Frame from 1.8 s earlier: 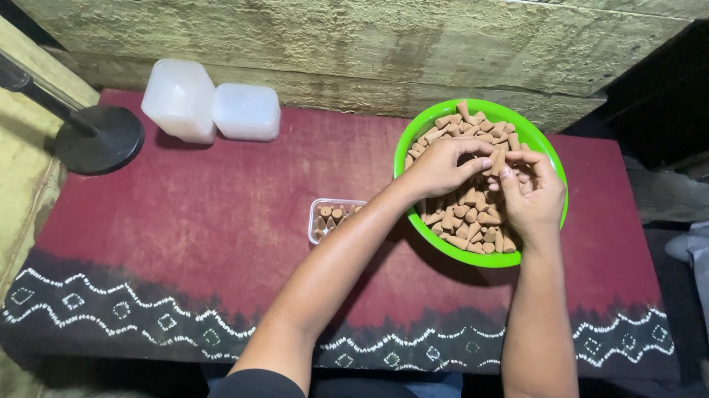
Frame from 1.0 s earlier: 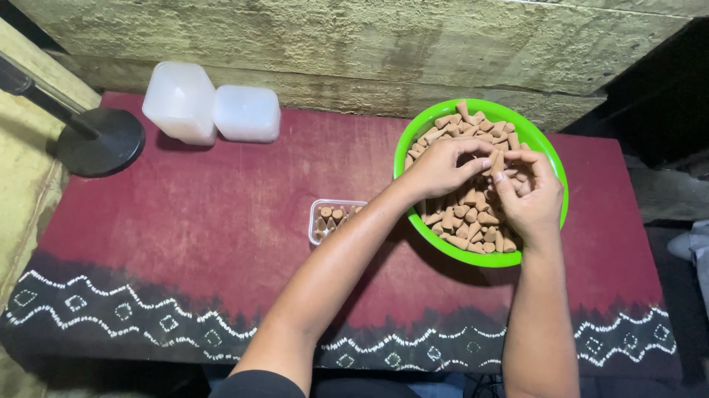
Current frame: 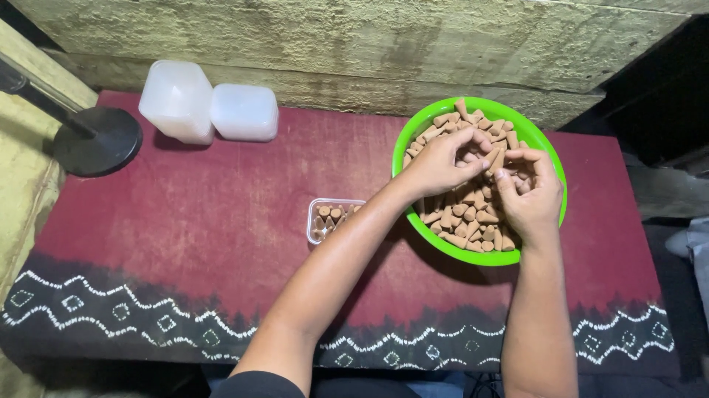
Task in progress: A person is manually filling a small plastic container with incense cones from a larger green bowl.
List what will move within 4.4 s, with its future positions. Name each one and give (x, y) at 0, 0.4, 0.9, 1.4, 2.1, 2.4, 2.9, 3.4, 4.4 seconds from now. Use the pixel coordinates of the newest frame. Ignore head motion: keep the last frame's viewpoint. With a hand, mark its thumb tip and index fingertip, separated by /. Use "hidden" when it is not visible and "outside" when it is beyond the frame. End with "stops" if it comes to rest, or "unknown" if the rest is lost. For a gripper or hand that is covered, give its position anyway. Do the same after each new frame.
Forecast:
brown incense cone: (496, 163) (496, 163) (505, 160) (560, 152) (368, 211) (370, 213) (371, 214) (347, 218) hidden
brown incense cone: (491, 155) (491, 155) (488, 140) (348, 144) hidden hidden hidden hidden hidden
left hand: (490, 163)/(492, 147) (487, 161)/(490, 146) (483, 147)/(486, 133) (345, 141)/(340, 133) (340, 211)/(337, 204) (345, 217)/(344, 207) (345, 211)/(340, 206) (301, 185)/(298, 189) (308, 195)/(308, 194)
right hand: (502, 169)/(512, 153) (505, 168)/(514, 153) (505, 167)/(518, 152) (562, 159)/(577, 151) (375, 216)/(373, 202) (375, 217)/(375, 203) (377, 218)/(377, 205) (349, 222)/(342, 212) (321, 226)/(319, 221)

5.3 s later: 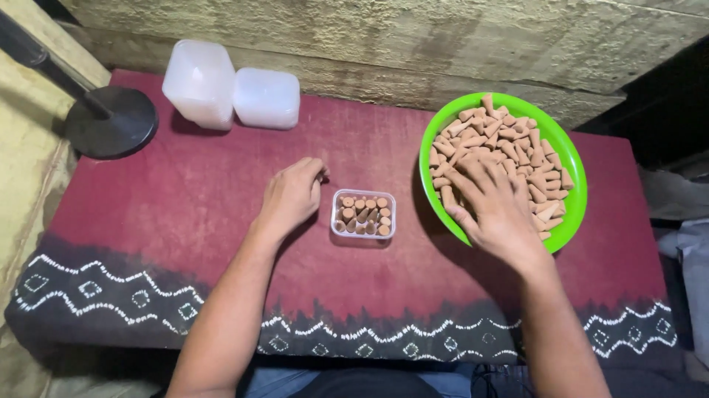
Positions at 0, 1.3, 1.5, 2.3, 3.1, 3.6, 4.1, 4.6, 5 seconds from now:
brown incense cone: hidden (502, 137) (503, 137) (584, 160) (557, 166) (537, 165) (511, 169) stops
left hand: (313, 179)/(319, 181) (321, 176)/(329, 175) (322, 176)/(329, 175) (373, 175)/(391, 165) (486, 165)/(489, 154) (497, 149)/(509, 136) (502, 162)/(513, 150) stops
right hand: (450, 206)/(446, 174) (514, 140)/(516, 123) (513, 138)/(513, 123) (608, 143)/(613, 135) (551, 166)/(565, 155) (538, 162)/(539, 142) (515, 164)/(526, 154) (512, 169)/(518, 161) (512, 170)/(519, 162)

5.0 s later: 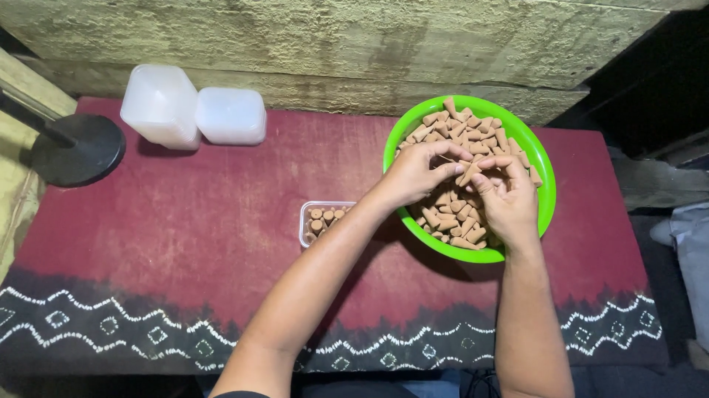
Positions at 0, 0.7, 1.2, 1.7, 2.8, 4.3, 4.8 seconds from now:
brown incense cone: (470, 174) (535, 159) (345, 218) (333, 221) (330, 222) hidden hidden
brown incense cone: (462, 170) (348, 162) (322, 214) hidden hidden hidden hidden
left hand: (463, 166)/(471, 156) (352, 167)/(357, 153) (321, 223)/(319, 211) (325, 228)/(322, 220) (323, 227)/(319, 220) (325, 237)/(325, 231) (323, 235)/(323, 229)
right hand: (475, 173)/(481, 164) (541, 162)/(548, 147) (348, 230)/(342, 217) (337, 226)/(338, 219) (334, 227)/(336, 220) (355, 231)/(346, 234) (350, 231)/(336, 224)

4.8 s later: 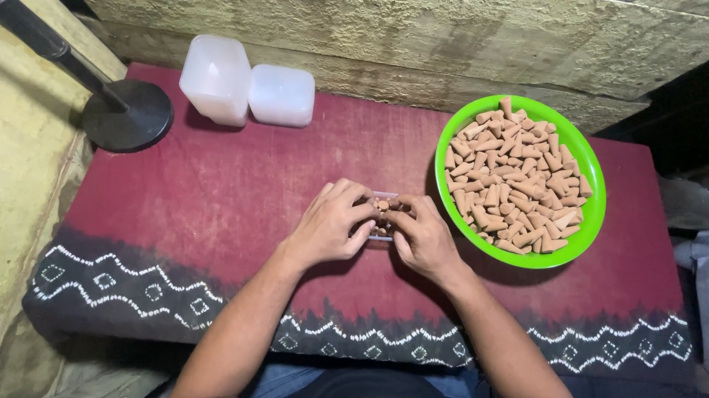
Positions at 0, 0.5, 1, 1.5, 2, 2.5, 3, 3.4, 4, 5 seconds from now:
left hand: (371, 226)/(371, 220) (366, 206)/(355, 214) (361, 222)/(365, 219) (369, 233)/(370, 226) (353, 199)/(352, 197) stops
right hand: (395, 225)/(383, 216) (398, 219)/(394, 216) (395, 235)/(386, 232) (396, 231)/(385, 230) (389, 230)/(388, 229) (385, 234)/(390, 228) (384, 234)/(393, 229) (387, 228)/(396, 225) stops

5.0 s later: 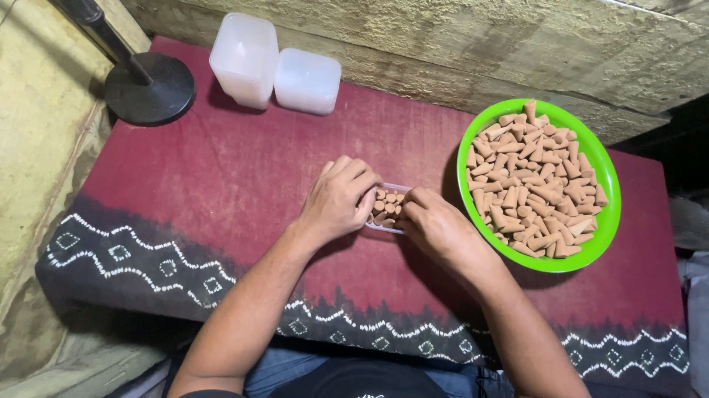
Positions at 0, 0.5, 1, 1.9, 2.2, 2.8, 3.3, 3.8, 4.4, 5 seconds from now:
left hand: (375, 192)/(374, 191) (374, 190)/(372, 191) (374, 189)/(371, 191) (360, 165)/(374, 161) (408, 162)/(418, 159) (495, 139)/(492, 132) (511, 163)/(511, 153) (500, 171)/(505, 158) (504, 177)/(506, 170) (507, 178)/(506, 171)
right hand: (404, 223)/(409, 220) (405, 224)/(413, 220) (392, 224)/(398, 220) (496, 207)/(496, 205) (553, 207)/(557, 206) (575, 213)/(584, 200) (539, 216)/(544, 186) (512, 205)/(525, 201) stops

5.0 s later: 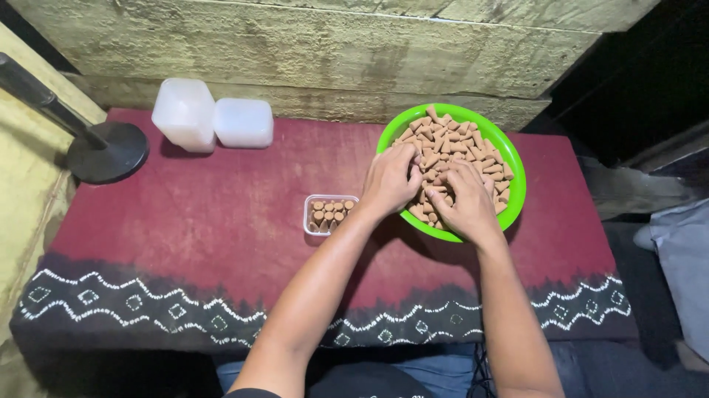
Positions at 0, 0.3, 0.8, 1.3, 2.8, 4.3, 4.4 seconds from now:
left hand: (418, 168)/(415, 163) (417, 169)/(415, 162) (418, 169)/(416, 162) (391, 140)/(392, 131) (414, 155)/(418, 142) (415, 152)/(425, 134) (415, 153)/(425, 134)
right hand: (428, 194)/(438, 186) (428, 195)/(438, 187) (429, 195)/(437, 186) (433, 193)/(438, 186) (510, 172)/(499, 159) (490, 174)/(494, 159) (492, 172)/(496, 164)

